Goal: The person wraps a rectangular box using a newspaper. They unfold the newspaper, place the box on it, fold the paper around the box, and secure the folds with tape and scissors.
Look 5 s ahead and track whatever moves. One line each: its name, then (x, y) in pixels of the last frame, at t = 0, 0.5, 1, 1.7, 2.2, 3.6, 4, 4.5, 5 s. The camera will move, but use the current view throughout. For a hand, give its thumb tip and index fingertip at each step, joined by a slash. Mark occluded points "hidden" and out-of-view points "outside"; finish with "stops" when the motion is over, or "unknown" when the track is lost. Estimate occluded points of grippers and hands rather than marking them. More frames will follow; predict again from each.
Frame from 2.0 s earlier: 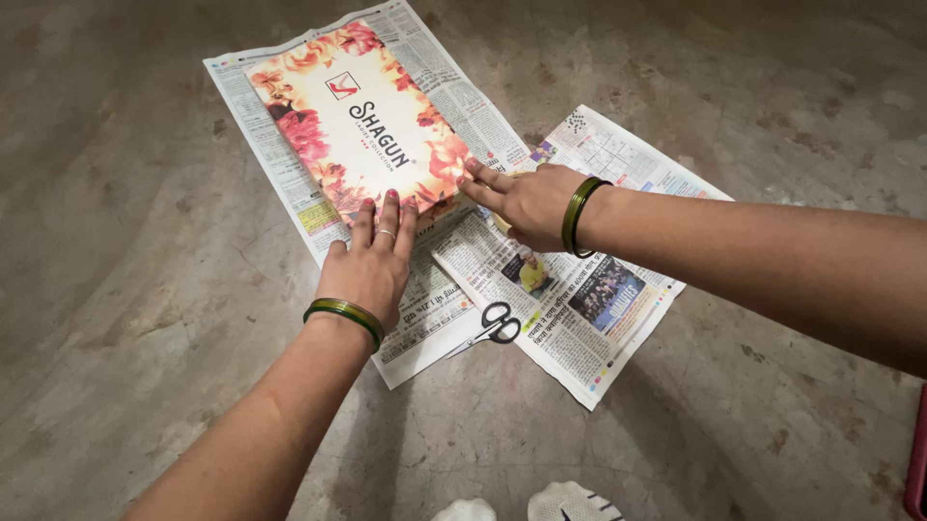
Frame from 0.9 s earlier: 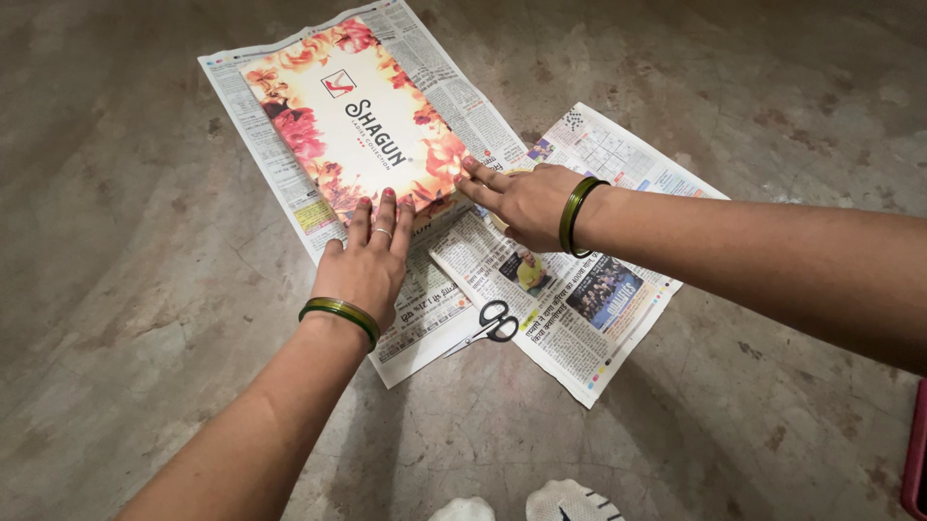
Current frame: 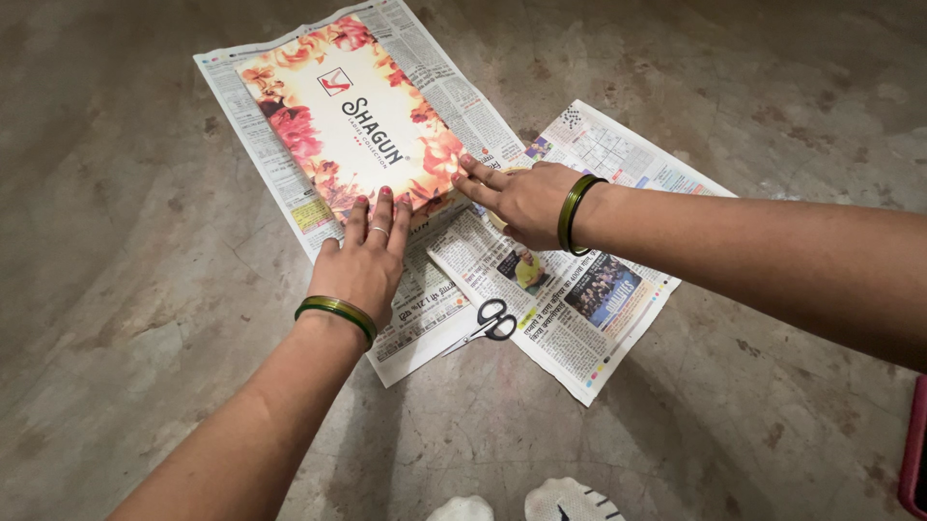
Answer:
left hand: (374, 285)/(398, 201) (374, 284)/(398, 199) (375, 272)/(400, 195) (372, 282)/(392, 200) (378, 266)/(393, 194) (388, 271)/(407, 191) (405, 250)/(359, 167) (378, 214)/(317, 197) (372, 206)/(315, 204)
right hand: (514, 230)/(461, 178) (512, 230)/(459, 178) (513, 235)/(460, 178) (512, 243)/(456, 178) (512, 227)/(454, 177) (496, 219)/(452, 186) (511, 224)/(462, 178) (437, 197)/(459, 127) (431, 158)/(456, 166)

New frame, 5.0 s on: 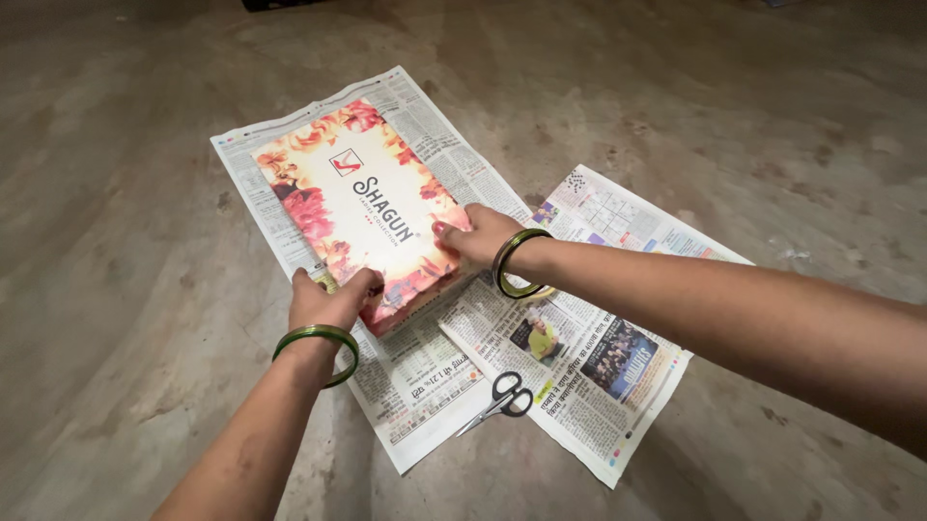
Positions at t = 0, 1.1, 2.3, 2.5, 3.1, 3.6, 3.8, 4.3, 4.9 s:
floral Shagun shoe box: (366, 203) (365, 202) (294, 256) (266, 273) (209, 338) (223, 336) (207, 336) (207, 336) (195, 333)
left hand: (376, 277)/(323, 273) (353, 272)/(316, 253) (288, 325)/(263, 312) (257, 343)/(233, 337) (189, 414)/(140, 421) (237, 381)/(124, 343) (250, 366)/(182, 308) (247, 352)/(190, 296) (234, 348)/(141, 308)
right hand: (433, 229)/(458, 232) (453, 237)/(448, 221) (395, 290)/(388, 265) (367, 307)/(359, 282) (323, 389)/(315, 344) (302, 355)/(292, 280) (296, 363)/(255, 298) (284, 352)/(274, 281) (242, 331)/(256, 250)

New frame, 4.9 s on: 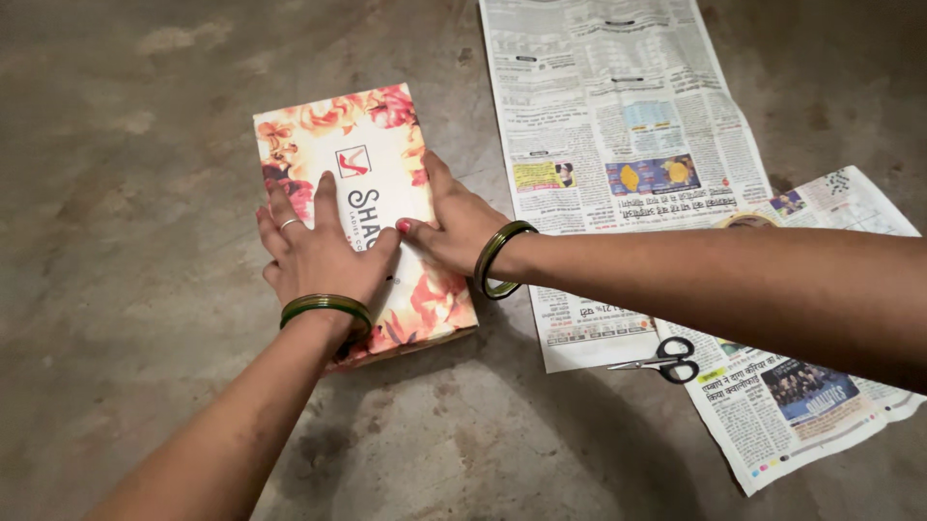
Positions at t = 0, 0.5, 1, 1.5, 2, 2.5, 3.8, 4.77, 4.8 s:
floral Shagun shoe box: (365, 214) (353, 213) (352, 225) (356, 245) (283, 305) (263, 318) (383, 314) stops
left hand: (393, 239)/(321, 176) (387, 237)/(301, 176) (376, 251)/(286, 193) (374, 264)/(268, 208) (307, 301)/(196, 258) (324, 293)/(241, 229) (570, 202)/(568, 127) (631, 270)/(629, 208) (630, 275)/(631, 215)
right hand: (404, 224)/(431, 145) (405, 229)/(434, 157) (407, 227)/(428, 165) (414, 243)/(438, 187) (357, 298)/(363, 215) (360, 294)/(361, 212) (571, 209)/(573, 136) (642, 280)/(634, 219) (644, 285)/(635, 223)

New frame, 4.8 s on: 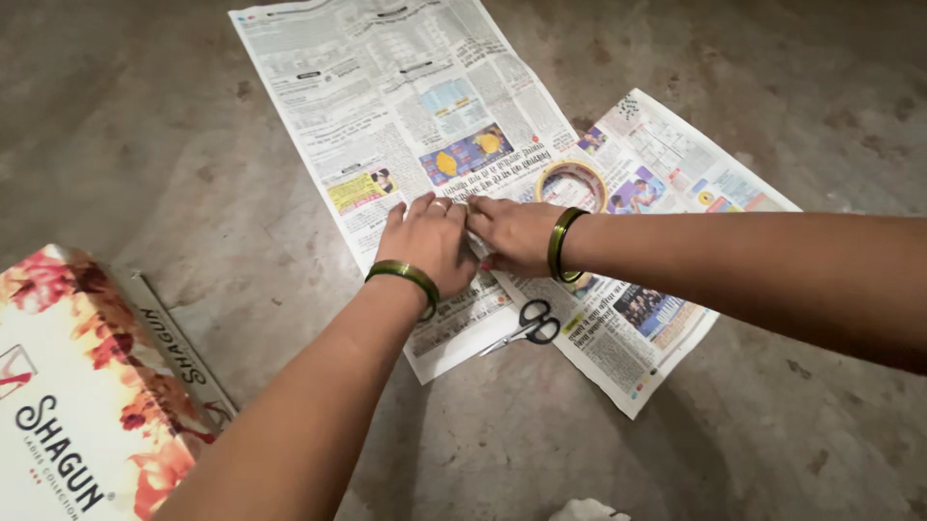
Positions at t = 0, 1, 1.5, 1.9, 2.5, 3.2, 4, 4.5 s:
black-handled scissors: (523, 330) (523, 330) (524, 317) (531, 274) (544, 204) (557, 221) (595, 246) (595, 246)
roll of clear tape: (571, 191) (571, 191) (571, 191) (571, 191) (561, 168) hidden hidden (618, 241)
left hand: (468, 263)/(456, 205) (478, 296)/(489, 230) (491, 315)/(496, 256) (467, 268)/(472, 230) (482, 285)/(494, 238) (482, 279)/(493, 242) (488, 276)/(468, 225) (476, 279)/(473, 220)
right hand: (487, 267)/(466, 212) (530, 314)/(507, 256) (543, 322)/(518, 288) (540, 265)/(514, 248) (564, 204)/(553, 189) (563, 237)/(558, 215) (527, 259)/(478, 209) (510, 240)/(481, 216)

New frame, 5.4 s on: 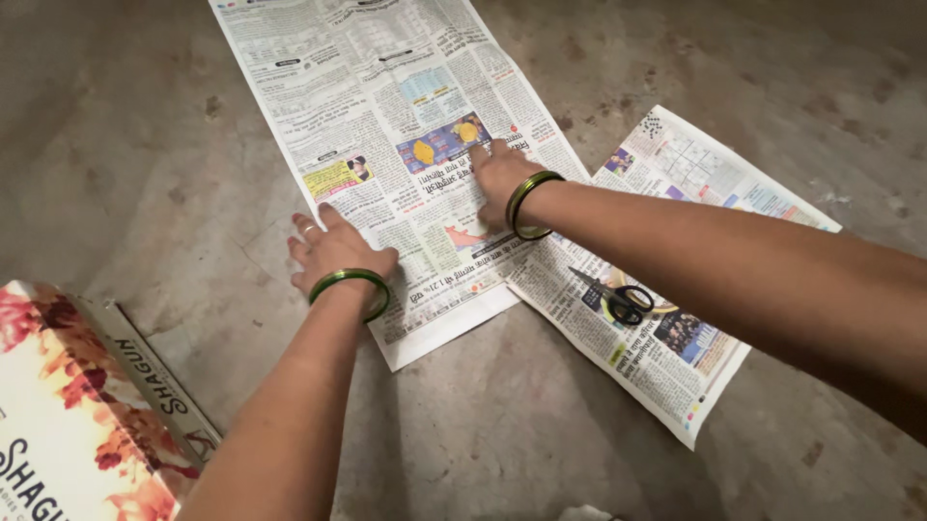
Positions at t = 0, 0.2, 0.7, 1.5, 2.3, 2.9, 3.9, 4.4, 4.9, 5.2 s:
large newspaper sheet: (407, 135) (407, 135) (389, 131) (389, 136) (319, 168) (325, 174) (337, 171) (334, 176) (307, 206) (313, 225)
left hand: (392, 257)/(315, 204) (390, 246)/(304, 203) (389, 236)/(294, 195) (386, 204)/(286, 186) (390, 247)/(309, 195) (385, 267)/(310, 192) (378, 283)/(336, 183) (361, 251)/(329, 174) (399, 217)/(363, 165) (401, 223)/(359, 170)
right hand: (487, 227)/(480, 161) (486, 204)/(503, 143) (463, 190)/(489, 140) (419, 229)/(450, 154) (400, 236)/(427, 143) (426, 210)/(468, 137) (418, 162)/(458, 97) (442, 151)/(474, 112) (420, 140)/(446, 87) (396, 164)/(417, 105)

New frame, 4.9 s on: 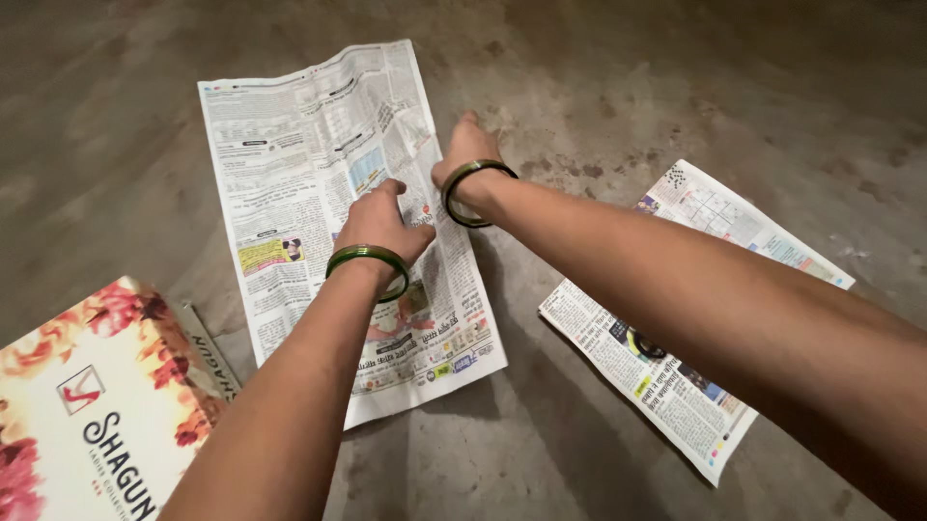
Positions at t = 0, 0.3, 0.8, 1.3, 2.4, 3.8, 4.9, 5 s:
large newspaper sheet: (348, 224) (353, 240) (363, 264) (301, 266) (287, 265) (289, 275) stops
left hand: (428, 233)/(398, 188) (429, 236)/(395, 192) (408, 203)/(388, 162) (378, 225)/(360, 194) (359, 211)/(364, 211) (373, 232)/(361, 220) (377, 231)/(369, 225) (381, 232)/(368, 224)
right hand: (447, 169)/(470, 123) (426, 188)/(445, 138) (393, 164)/(411, 133) (366, 216)/(384, 197) (356, 204)/(368, 200) (357, 209)/(362, 220) (377, 212)/(375, 223) (381, 207)/(375, 221)

